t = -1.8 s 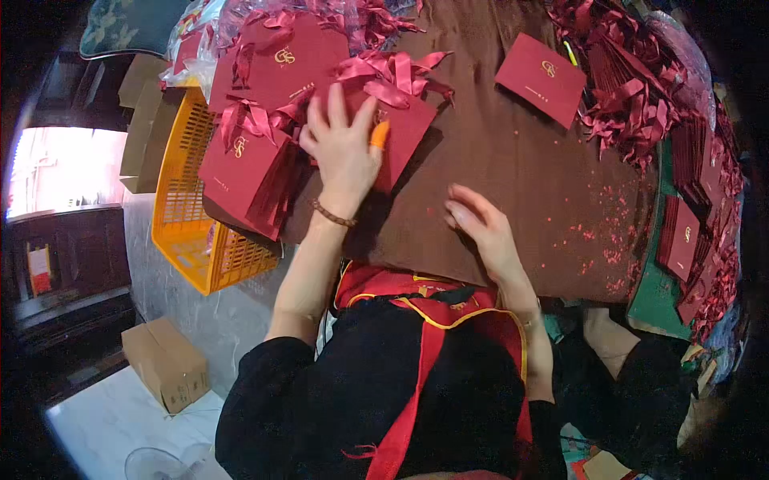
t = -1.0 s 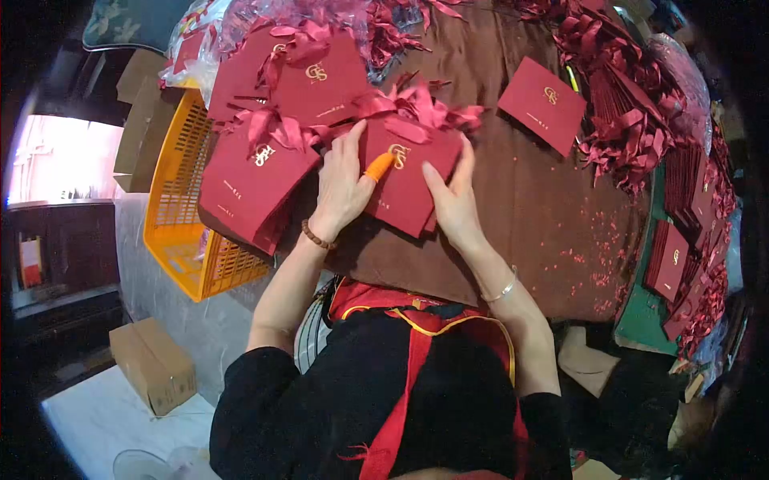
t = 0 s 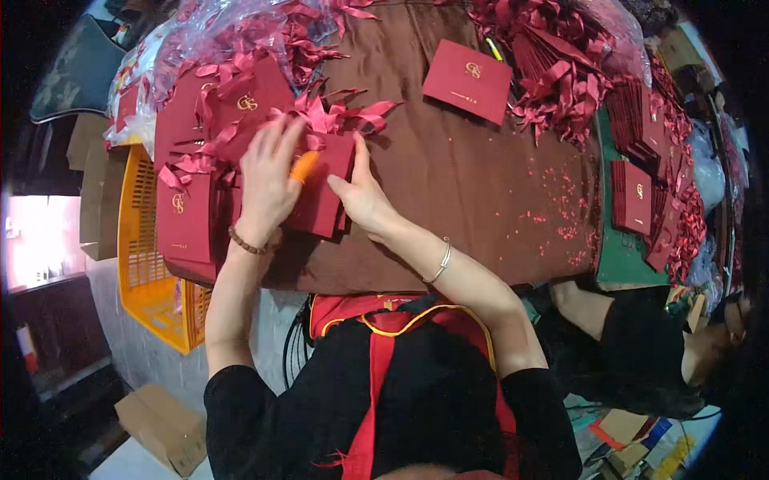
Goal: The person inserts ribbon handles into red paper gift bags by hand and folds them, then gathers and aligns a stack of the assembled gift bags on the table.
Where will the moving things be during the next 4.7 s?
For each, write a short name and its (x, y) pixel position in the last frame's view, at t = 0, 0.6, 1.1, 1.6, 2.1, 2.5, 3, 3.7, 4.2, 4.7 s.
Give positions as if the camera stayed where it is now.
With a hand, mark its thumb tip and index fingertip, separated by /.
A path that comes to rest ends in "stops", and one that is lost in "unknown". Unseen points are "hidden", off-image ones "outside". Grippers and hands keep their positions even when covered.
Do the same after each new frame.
stack of red gift bags with ribbon handles: (312, 186) (326, 193) (317, 187) (307, 179) (309, 167) stops
single red paper gift bag: (467, 80) (467, 80) (467, 80) (467, 80) (473, 82) (472, 136) (460, 179) (456, 225) (457, 215) (459, 222)
left hand: (307, 158)/(299, 118) (347, 165)/(330, 132) (381, 178)/(378, 134) (370, 160)/(370, 112) (436, 113)/(479, 87) (431, 174)/(468, 154) (454, 168)/(463, 146) (444, 184)/(448, 166) (373, 27)/(384, 12) (433, 85)/(432, 80)
right hand: (330, 176)/(358, 134) (558, 463)/outside (577, 476)/(569, 463) (666, 464)/(650, 459) (541, 196)/(535, 168) (496, 117)/(504, 93) (462, 154)/(471, 126) (458, 196)/(466, 182) (451, 174)/(464, 169) (447, 183)/(461, 179)

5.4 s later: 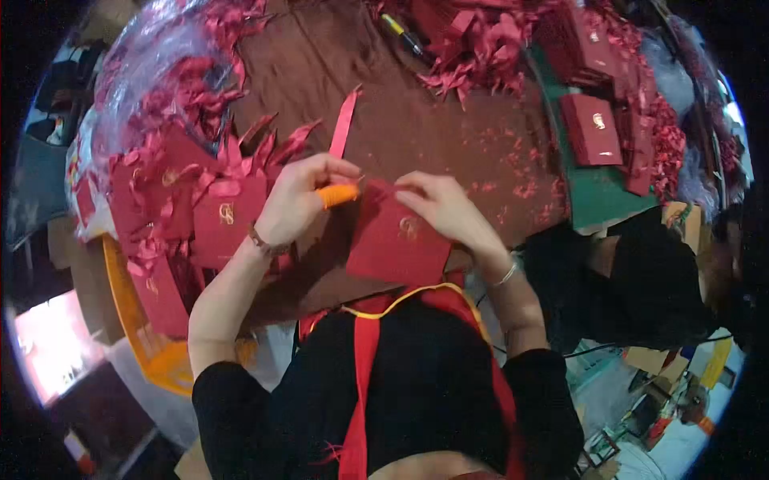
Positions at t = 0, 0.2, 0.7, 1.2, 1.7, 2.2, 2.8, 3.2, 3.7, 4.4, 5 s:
single red paper gift bag: (400, 236) (395, 234) (407, 243) (393, 244) (387, 247) (395, 259) (390, 268) (392, 265) (392, 269) (392, 273) (392, 276)
pink satin ribbon: (342, 130) (333, 144) (339, 143) (326, 153) (323, 156) (326, 156) (322, 161) (321, 169) (324, 173) (326, 179) (327, 181)
left hand: (349, 191)/(355, 170) (358, 201)/(360, 192) (373, 206)/(375, 199) (366, 207)/(365, 202) (364, 207)/(360, 203) (372, 227)/(374, 216) (369, 222)/(362, 219) (363, 228)/(360, 222) (373, 225)/(369, 221) (380, 235)/(376, 231) (380, 247)/(382, 240)
right hand: (402, 195)/(400, 185) (405, 191)/(404, 181) (393, 206)/(395, 192) (394, 205)/(389, 193) (390, 211)/(389, 194) (398, 214)/(385, 204) (392, 230)/(386, 215) (398, 229)/(394, 218) (397, 235)/(389, 223) (399, 238)/(390, 225) (396, 242)/(390, 226)

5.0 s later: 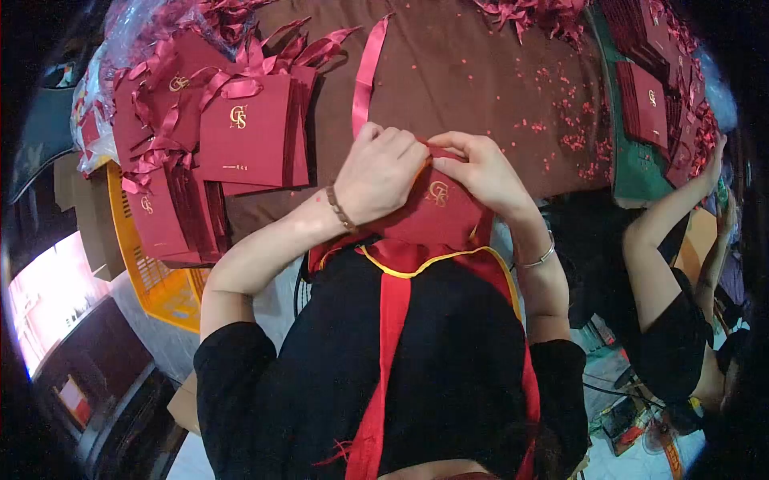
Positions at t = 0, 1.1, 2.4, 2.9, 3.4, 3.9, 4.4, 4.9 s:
single red paper gift bag: (430, 199) (413, 198) (419, 196) (416, 197) (424, 194) (421, 189) stops
pink satin ribbon: (364, 82) (366, 151) (424, 123) (357, 152) (369, 155) stops
left hand: (417, 165)/(421, 157) (426, 126)/(422, 133) (431, 161)/(445, 141) (417, 163)/(434, 150) (433, 177)/(442, 166) (439, 172)/(444, 165) (443, 167)/(457, 153) (438, 166)/(446, 140)
right hand: (437, 163)/(430, 145) (417, 186)/(420, 168) (451, 170)/(457, 144) (447, 175)/(458, 151) (463, 178)/(464, 171) (459, 174)/(459, 162) (462, 180)/(466, 167) (457, 180)/(452, 164)

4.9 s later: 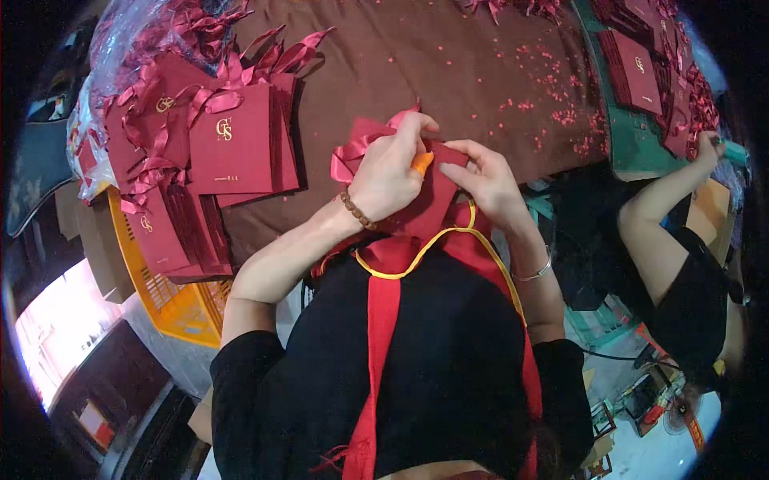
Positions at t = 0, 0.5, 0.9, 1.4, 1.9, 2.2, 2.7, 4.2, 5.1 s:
single red paper gift bag: (406, 182) (407, 180) (407, 181) (399, 183) (399, 183) (399, 177) (395, 188) (370, 197) (391, 153)
pink satin ribbon: (347, 156) (347, 154) (347, 158) (339, 157) (341, 159) (357, 138) (322, 165) (391, 202) (413, 106)
left hand: (423, 155)/(428, 128) (426, 157)/(440, 135) (427, 162)/(440, 150) (421, 166)/(438, 138) (428, 156)/(439, 126) (432, 164)/(446, 124) (417, 166)/(412, 148) (403, 128)/(397, 130) (354, 103)/(353, 63)
right hand: (444, 167)/(438, 152) (450, 172)/(452, 159) (448, 172)/(451, 166) (443, 165)/(436, 151) (446, 172)/(443, 159) (447, 166)/(442, 154) (440, 175)/(435, 159) (414, 184)/(414, 168) (435, 152)/(453, 109)

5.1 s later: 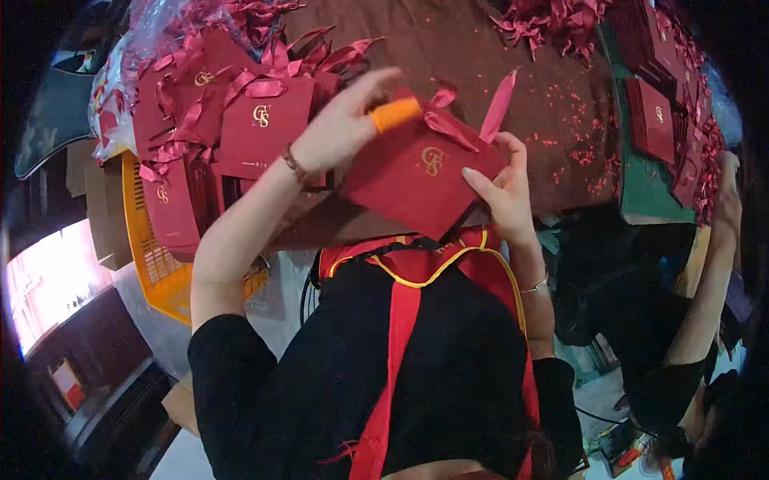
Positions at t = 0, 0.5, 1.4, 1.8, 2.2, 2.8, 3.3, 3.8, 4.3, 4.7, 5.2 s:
single red paper gift bag: (423, 168) (464, 184) (462, 162) (457, 160) (457, 179) (451, 190) (444, 196) (442, 200) (449, 201) (445, 203) (444, 207)
pink satin ribbon: (451, 127) (462, 91) (437, 94) (433, 93) (436, 110) (431, 116) (427, 121) (419, 127) (431, 127) (428, 129) (425, 133)
pink satin ribbon: hidden hidden outside outside outside (368, 49) (379, 79) (372, 86) (368, 97) stops
left hand: (398, 114)/(402, 76) (476, 153)/(480, 118) outside (391, 27)/(414, 18) (414, 61)/(421, 57) (450, 132)/(455, 124) (449, 160)/(458, 150) (434, 166)/(431, 157) (416, 164)/(416, 158) (432, 162)/(430, 156) (431, 160)/(428, 154)
right hand: (465, 173)/(486, 135) (453, 187)/(488, 116) (497, 157)/(522, 121) (467, 140)/(470, 111) (461, 150)/(468, 131) (461, 150)/(465, 130) (456, 156)/(458, 142) (452, 157)/(449, 148) (463, 155)/(456, 153) (452, 169)/(446, 155) (451, 172)/(447, 156)

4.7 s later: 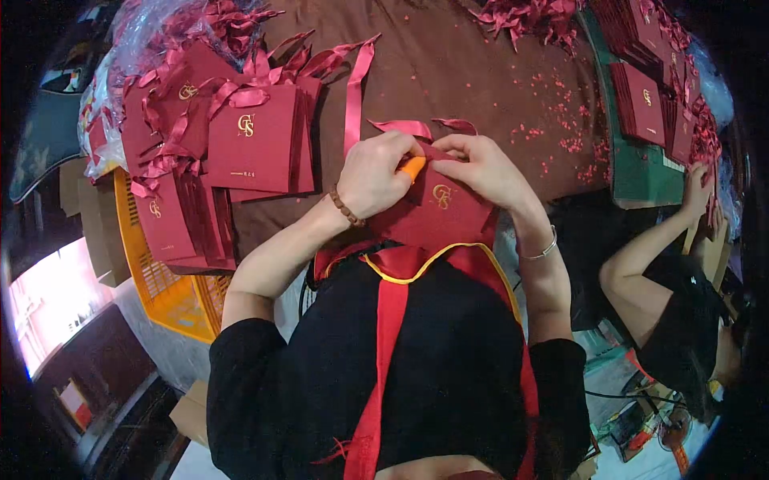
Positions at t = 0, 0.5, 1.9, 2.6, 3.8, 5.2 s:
single red paper gift bag: (433, 200) (432, 204) (416, 212) (421, 206) (414, 216) (415, 212)
pink satin ribbon: (411, 127) (408, 131) (461, 135) (460, 130) (471, 150) (465, 147)
pink satin ribbon: (354, 100) (355, 97) (344, 159) (362, 137) (376, 143) (360, 184)
left hand: (417, 160)/(414, 154) (416, 158)/(412, 153) (404, 175)/(404, 175) (395, 59)/(369, 58) (425, 178)/(429, 170) (431, 189)/(435, 185)
right hand: (437, 166)/(431, 152) (437, 168)/(432, 153) (420, 189)/(427, 175) (430, 180)/(435, 160) (452, 201)/(459, 177) (458, 188)/(450, 174)

